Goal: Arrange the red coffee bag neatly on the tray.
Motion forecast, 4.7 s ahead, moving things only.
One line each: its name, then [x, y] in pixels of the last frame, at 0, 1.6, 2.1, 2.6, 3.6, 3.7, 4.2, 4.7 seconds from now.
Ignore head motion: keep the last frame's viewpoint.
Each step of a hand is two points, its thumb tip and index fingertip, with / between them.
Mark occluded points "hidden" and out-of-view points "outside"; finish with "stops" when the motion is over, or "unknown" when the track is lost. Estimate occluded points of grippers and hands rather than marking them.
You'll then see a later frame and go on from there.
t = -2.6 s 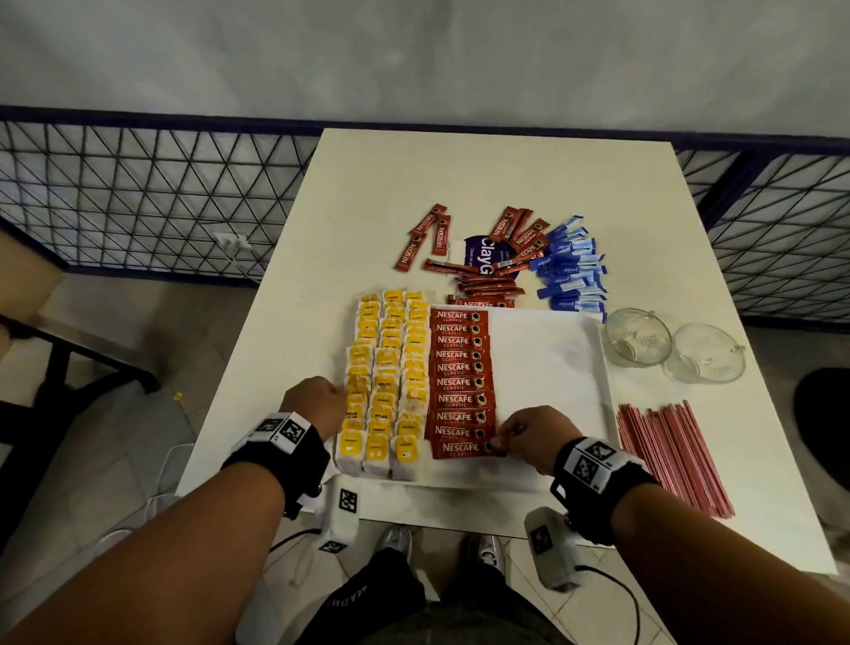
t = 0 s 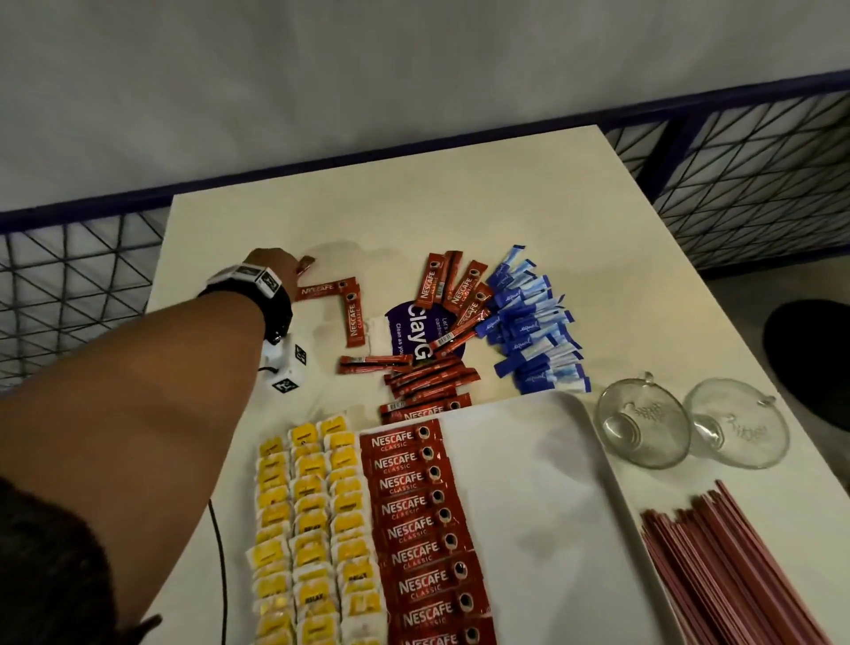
bunch of red coffee sachets: hidden hidden hidden hidden [335, 531] [341, 568] [312, 628] outside
red Nescafe sachet: hidden hidden hidden hidden [415, 642] outside outside outside

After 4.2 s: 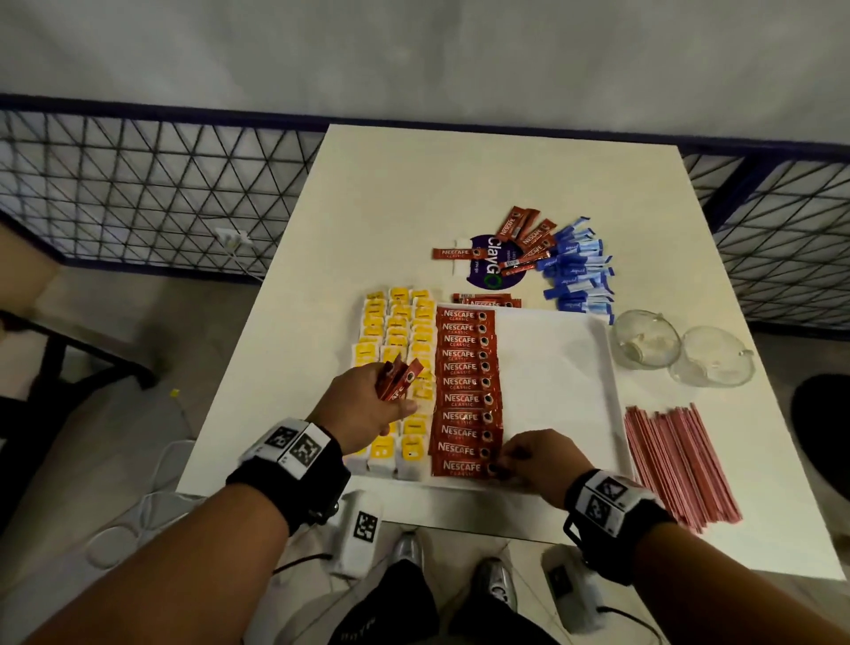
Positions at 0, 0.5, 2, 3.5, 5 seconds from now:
bunch of red coffee sachets: [397, 379] [385, 381] [385, 359] [362, 316] [364, 299]
red Nescafe sachet: hidden hidden [419, 364] [469, 305] [481, 315]
left hand: [417, 399]/[403, 387] [405, 401]/[392, 390] [418, 387]/[410, 372] [386, 324]/[382, 318] [382, 303]/[381, 314]
right hand: [497, 464]/[498, 466] [487, 451]/[507, 454] [449, 359]/[457, 367] [488, 309]/[496, 319] [513, 318]/[511, 324]

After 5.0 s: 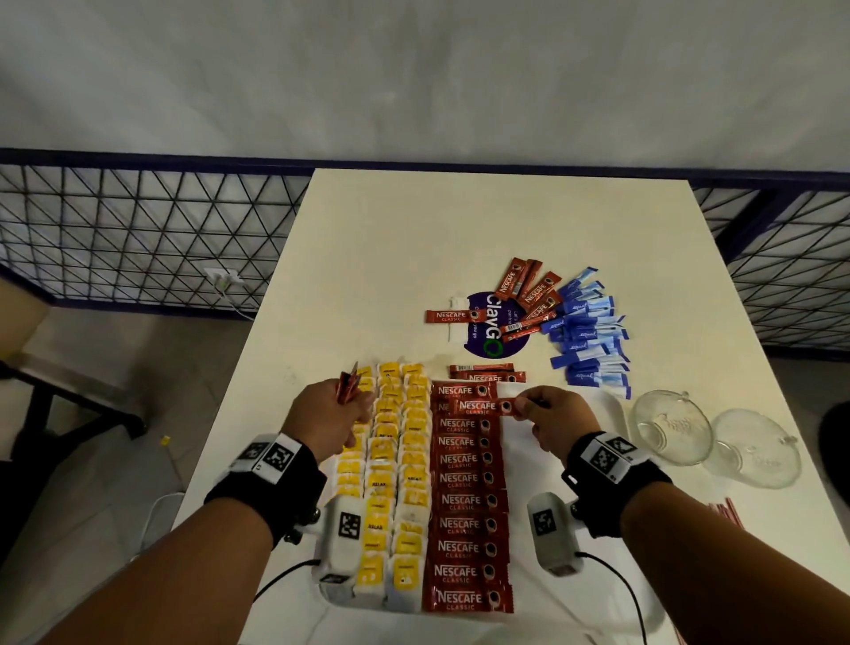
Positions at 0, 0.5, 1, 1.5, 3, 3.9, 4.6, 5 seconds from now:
bunch of red coffee sachets: [348, 387] [338, 403] [337, 408] [393, 401] [343, 404] [361, 407] [386, 386] [388, 387]
red Nescafe sachet: [481, 407] [464, 406] stops
left hand: [368, 391]/[367, 403] [361, 407]/[360, 417] [363, 411]/[359, 421] [418, 423]/[406, 417] [361, 412]/[365, 419] [381, 421]/[380, 429] [408, 388]/[417, 390] [411, 388]/[413, 387]
right hand: [518, 398]/[515, 407] [493, 394]/[501, 412] [491, 398]/[500, 417] [420, 389]/[426, 387] [486, 420]/[494, 427] [455, 396]/[479, 410] [481, 375]/[479, 388] [495, 390]/[490, 398]

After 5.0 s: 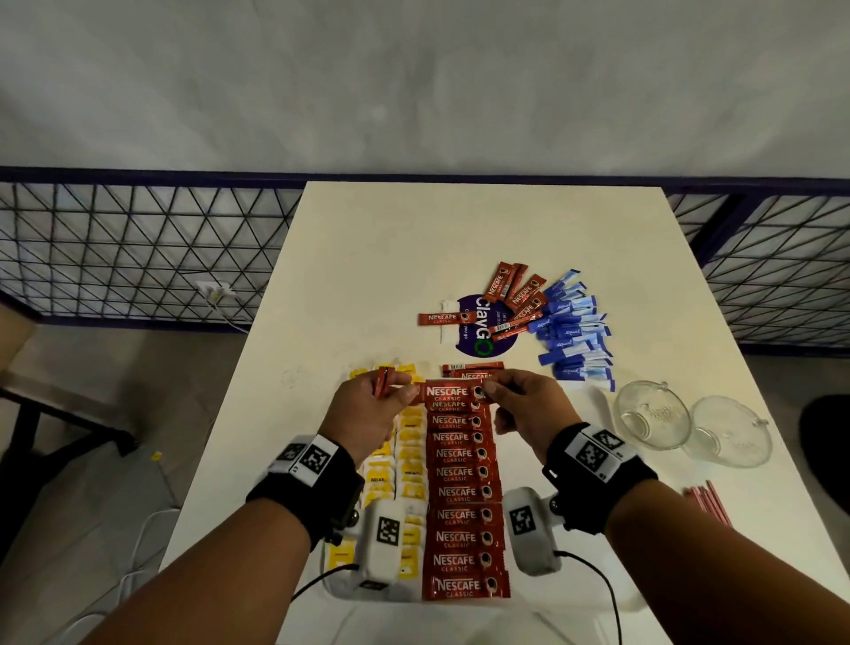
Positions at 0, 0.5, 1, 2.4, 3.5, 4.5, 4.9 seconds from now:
red Nescafe sachet: [454, 392] [460, 436] stops
red Nescafe sachet: hidden [322, 408] [320, 403] [471, 421] [462, 455] stops
left hand: [406, 385]/[408, 384] [346, 412]/[339, 424] [343, 406]/[340, 422] [384, 402]/[389, 413] [352, 451]/[342, 457] unknown
right hand: [486, 385]/[482, 393] [491, 425]/[492, 435] [482, 425]/[496, 432] [510, 412]/[505, 421] [486, 445]/[500, 463] unknown

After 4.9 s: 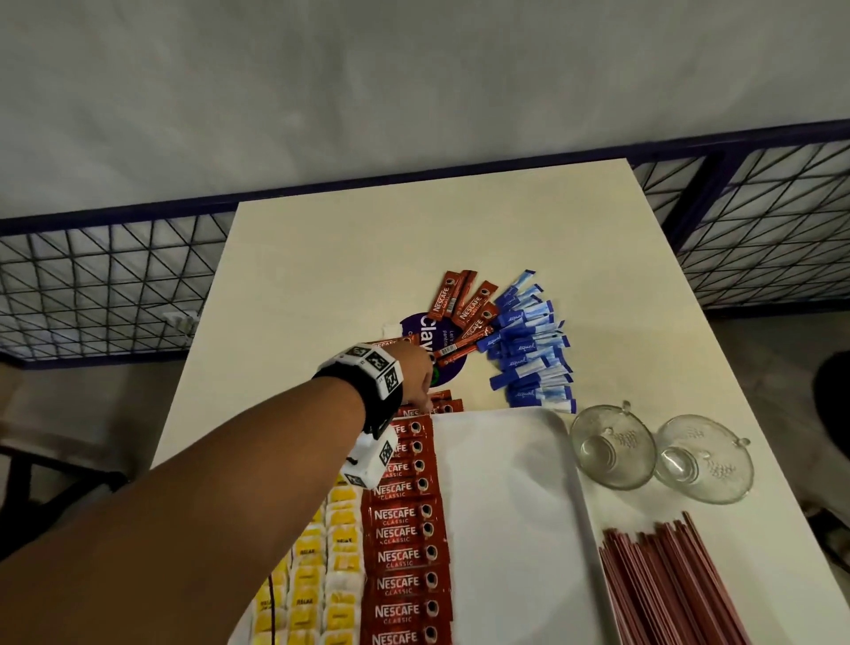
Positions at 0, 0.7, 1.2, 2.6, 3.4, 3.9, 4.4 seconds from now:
bunch of red coffee sachets: hidden hidden hidden hidden hidden [351, 428] [325, 467]

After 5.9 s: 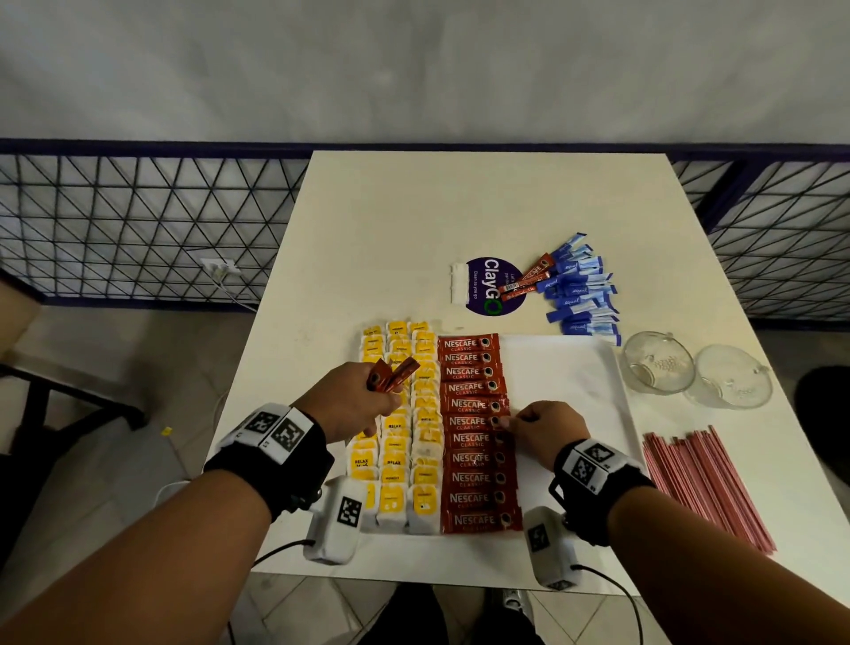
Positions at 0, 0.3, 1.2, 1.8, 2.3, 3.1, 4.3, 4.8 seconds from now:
bunch of red coffee sachets: [389, 376] [396, 373] [403, 363] [413, 383] [354, 401] [358, 404] [428, 425] [380, 427]
red Nescafe sachet: hidden hidden [472, 361] [489, 394] [481, 442] [478, 440] [482, 447] [482, 447]
red Nescafe sachet: hidden hidden hidden hidden hidden hidden [472, 435] [485, 459]
left hand: [401, 394]/[399, 392] [407, 393]/[401, 392] [437, 373]/[437, 369] [447, 383]/[448, 395] [383, 401]/[383, 416] [388, 406]/[385, 423] [457, 451]/[449, 448] [407, 433]/[403, 448]
right hand: [499, 415]/[516, 431] [486, 372]/[505, 405] [506, 367]/[512, 360] [525, 383]/[518, 395] [509, 432]/[514, 440] [500, 429]/[519, 453] [505, 415]/[498, 424] [518, 452]/[518, 461]

